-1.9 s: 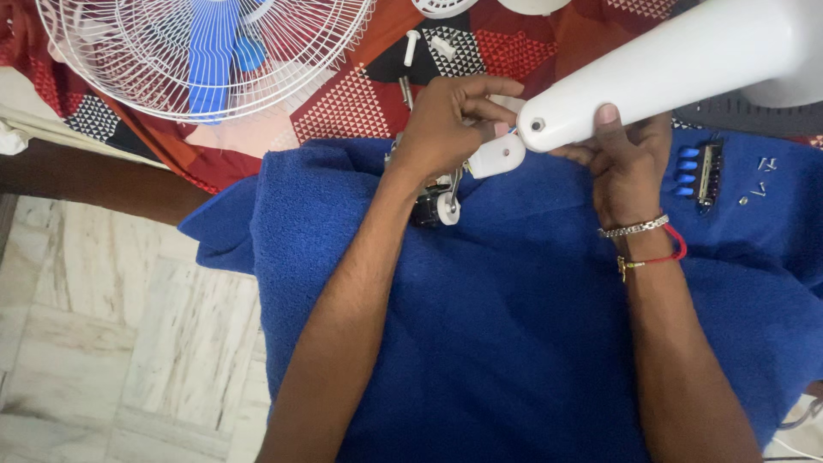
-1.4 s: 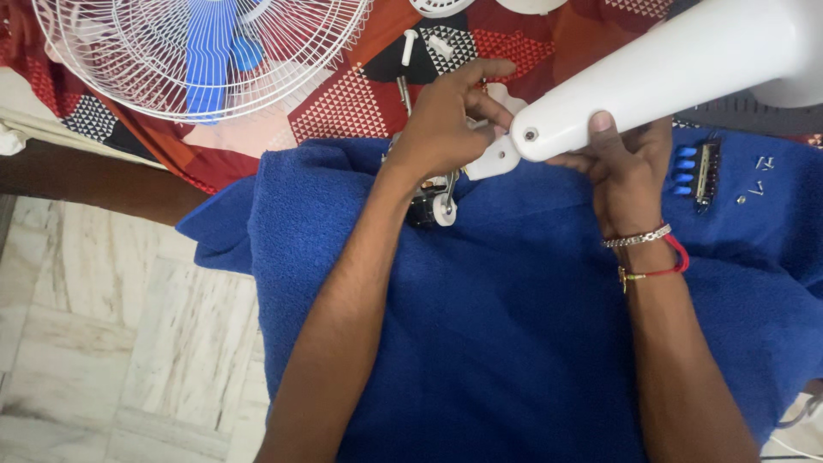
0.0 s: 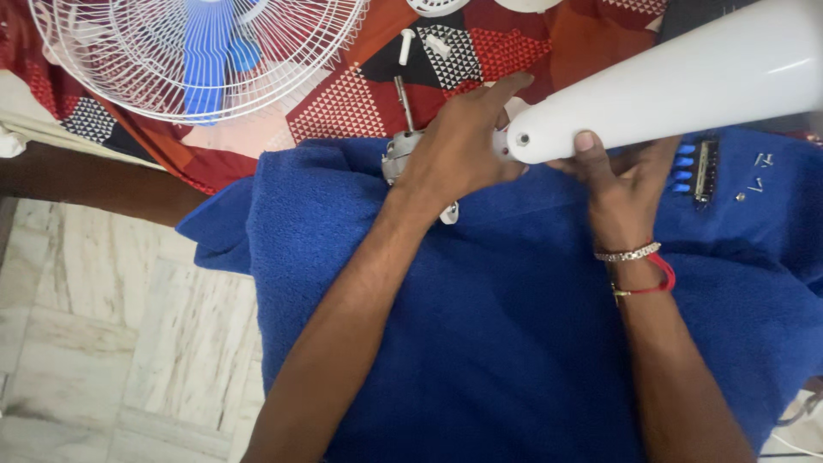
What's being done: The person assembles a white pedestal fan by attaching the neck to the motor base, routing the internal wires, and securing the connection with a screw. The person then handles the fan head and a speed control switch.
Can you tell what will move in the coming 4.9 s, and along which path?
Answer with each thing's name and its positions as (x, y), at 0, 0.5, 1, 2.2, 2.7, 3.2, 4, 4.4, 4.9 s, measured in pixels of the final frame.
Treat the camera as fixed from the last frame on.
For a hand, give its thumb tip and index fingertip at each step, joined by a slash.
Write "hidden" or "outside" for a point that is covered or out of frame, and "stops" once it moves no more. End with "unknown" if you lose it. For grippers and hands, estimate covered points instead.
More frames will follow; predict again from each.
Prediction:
white fan stand (neck and base): (688, 81) (690, 72) (685, 89) (693, 94) (699, 87) (687, 112) (687, 103) (681, 113) (671, 118)
fan motor with white pivot bracket: (418, 165) (416, 167) (418, 170) (434, 189) (422, 170) (422, 164) (419, 175) (419, 179) (428, 194)
left hand: (521, 170)/(526, 75) (513, 172)/(528, 84) (526, 173)/(527, 83) (483, 200)/(483, 126) (451, 161)/(473, 113) (473, 148)/(482, 84) (510, 179)/(494, 142) (518, 150)/(497, 148) (501, 155)/(497, 135)
right hand: (580, 135)/(645, 93) (598, 121)/(631, 88) (590, 130)/(618, 101) (577, 136)/(615, 104) (592, 140)/(615, 102) (603, 137)/(609, 98) (606, 150)/(619, 90) (597, 167)/(616, 98) (571, 178)/(591, 112)

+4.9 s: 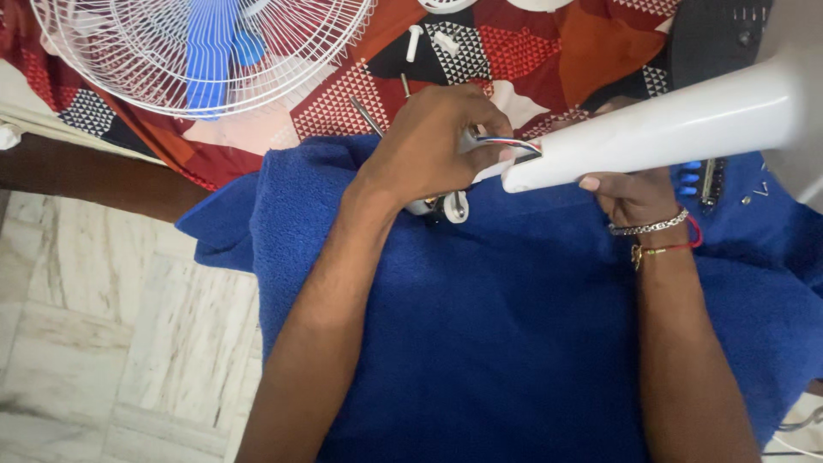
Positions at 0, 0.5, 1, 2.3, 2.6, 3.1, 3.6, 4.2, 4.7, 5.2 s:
white fan stand (neck and base): (682, 123) (688, 128) (684, 156) (680, 138) (672, 120) (670, 106) (667, 125) (679, 111) (672, 113) (676, 118)
left hand: (510, 156)/(506, 135) (519, 142)/(508, 132) (490, 173)/(517, 151) (500, 161)/(522, 127) (499, 155)/(523, 116) (499, 154)/(517, 111) (496, 141)/(516, 102) (511, 183)/(531, 133) (505, 184)/(535, 145) (505, 172)/(533, 131)
right hand: (578, 181)/(600, 115) (592, 183)/(619, 123) (585, 202)/(616, 144) (576, 167)/(613, 140) (592, 147)/(650, 107) (604, 131)/(641, 103) (572, 160)/(608, 127) (622, 158)/(652, 115) (615, 159)/(647, 112) (604, 159)/(637, 118)

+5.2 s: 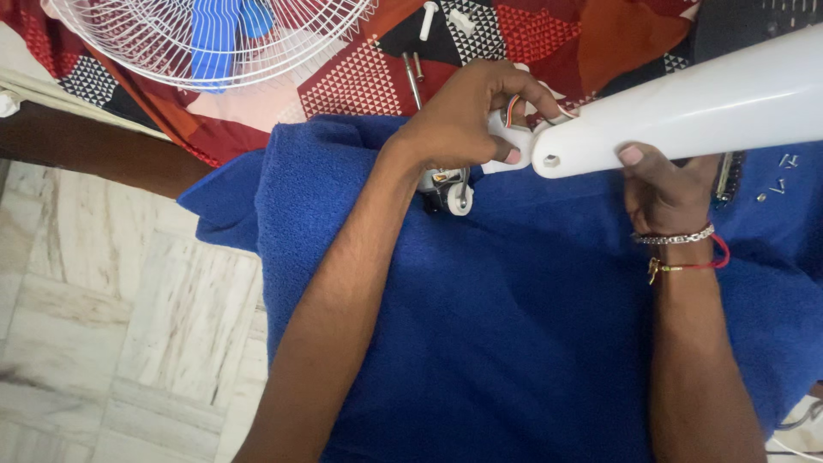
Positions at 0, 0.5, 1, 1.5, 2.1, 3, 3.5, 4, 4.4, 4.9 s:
white fan stand (neck and base): (701, 109) (696, 123) (702, 117) (695, 112) (694, 57) (697, 46) (707, 42) (718, 28) stops
fan motor with white pivot bracket: (442, 177) (440, 177) (442, 177) (446, 177) (454, 169) (453, 166) (453, 163) (455, 166) stops
left hand: (522, 160)/(553, 118) (522, 155)/(546, 113) (524, 120)/(545, 102) (493, 125)/(524, 95) (502, 164)/(500, 48) (515, 172)/(509, 88) (518, 162)/(516, 99) (499, 104)/(486, 64) (505, 79)/(496, 61) (512, 89)/(501, 63)
right hand: (624, 150)/(660, 109) (595, 165)/(631, 123) (581, 149)/(624, 116) (569, 147)/(610, 106) (597, 93)/(600, 85) (580, 115)/(615, 111) (581, 121)/(623, 119) (602, 119)/(646, 119) (553, 134)/(580, 125) (547, 139)/(590, 124)

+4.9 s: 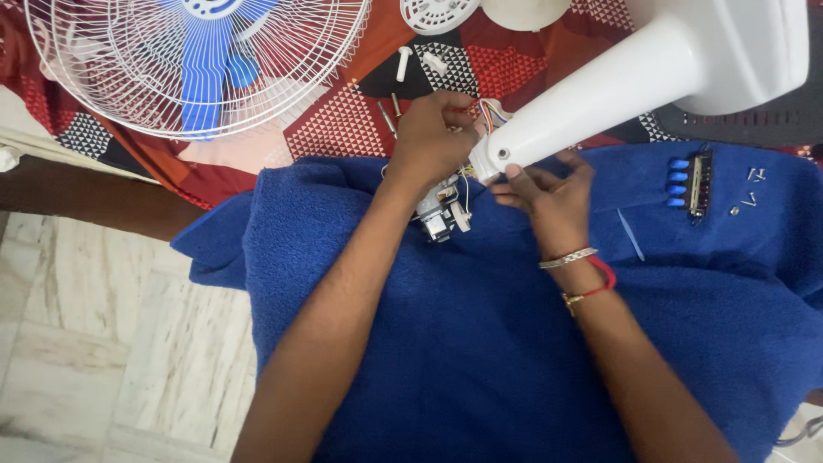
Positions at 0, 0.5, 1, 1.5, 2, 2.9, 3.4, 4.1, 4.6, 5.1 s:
small metal nut: (734, 211) (734, 211) (734, 211) (734, 211) (664, 195) (524, 163) (514, 156) (500, 146) stops
left hand: (478, 126)/(466, 103) (459, 114)/(458, 92) (489, 114)/(459, 82) (464, 97)/(462, 77) (476, 106)/(472, 83) (525, 153)/(526, 141) (497, 146)/(504, 121) (488, 131)/(489, 110) (497, 181)/(487, 118) (496, 177)/(487, 120)
right hand: (514, 170)/(555, 154) (683, 147)/(742, 129) (813, 168)/(818, 172) (774, 209)/(787, 206) (747, 208)/(758, 202) (533, 171)/(555, 173) (529, 171)/(542, 170) (526, 170)/(539, 161) (511, 181)/(502, 150) (491, 185)/(501, 147)

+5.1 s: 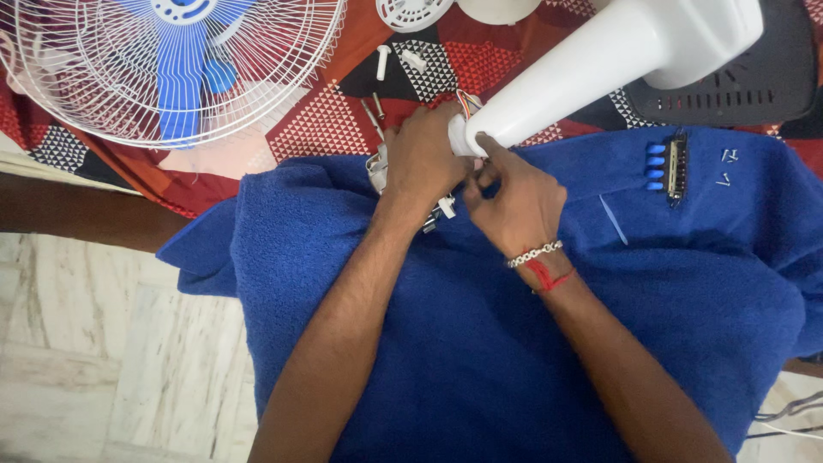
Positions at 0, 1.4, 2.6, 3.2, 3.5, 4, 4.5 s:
white fan stand (neck and base): (612, 53) (612, 53) (612, 53) (636, 40) (628, 40) (658, 59) (644, 64)
small metal nut: (481, 136) hidden hidden (508, 144) stops
left hand: (477, 166)/(465, 110) (473, 144)/(459, 112) (489, 142)/(449, 93) (448, 186)/(428, 141) (465, 177)/(435, 157) (476, 174)/(438, 153) (479, 166)/(453, 120)
right hand: (472, 175)/(480, 137) (492, 174)/(490, 136) outside/(818, 156) (528, 135)/(525, 139) (516, 137)/(515, 137) (519, 136)/(516, 118) (514, 133)/(510, 119)

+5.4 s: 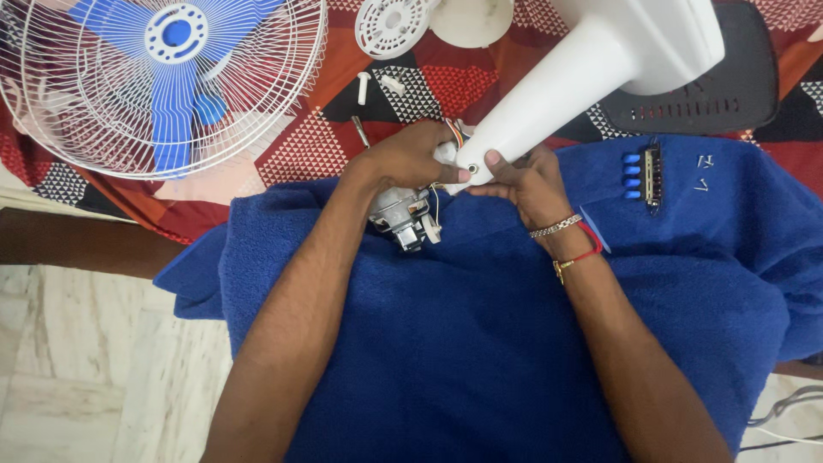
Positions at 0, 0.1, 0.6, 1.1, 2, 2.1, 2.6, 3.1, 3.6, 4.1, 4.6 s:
left hand: (470, 181)/(475, 153) (469, 183)/(474, 154) (465, 179)/(468, 143) (469, 175)/(452, 137) (435, 136)/(444, 110) (425, 143)/(447, 134) (394, 134)/(406, 114) (348, 250)/(340, 214) (341, 211)/(314, 178) (369, 149)/(372, 108) (332, 122)/(333, 112)
right hand: (489, 151)/(484, 144) (490, 151)/(484, 142) (627, 137)/(628, 133) (734, 143)/(735, 137) (517, 164)/(530, 165) (521, 166)/(532, 165) (476, 232)/(492, 230) (437, 275)/(406, 249) (458, 290)/(435, 264) (487, 243)/(483, 231) (500, 211)/(501, 197)

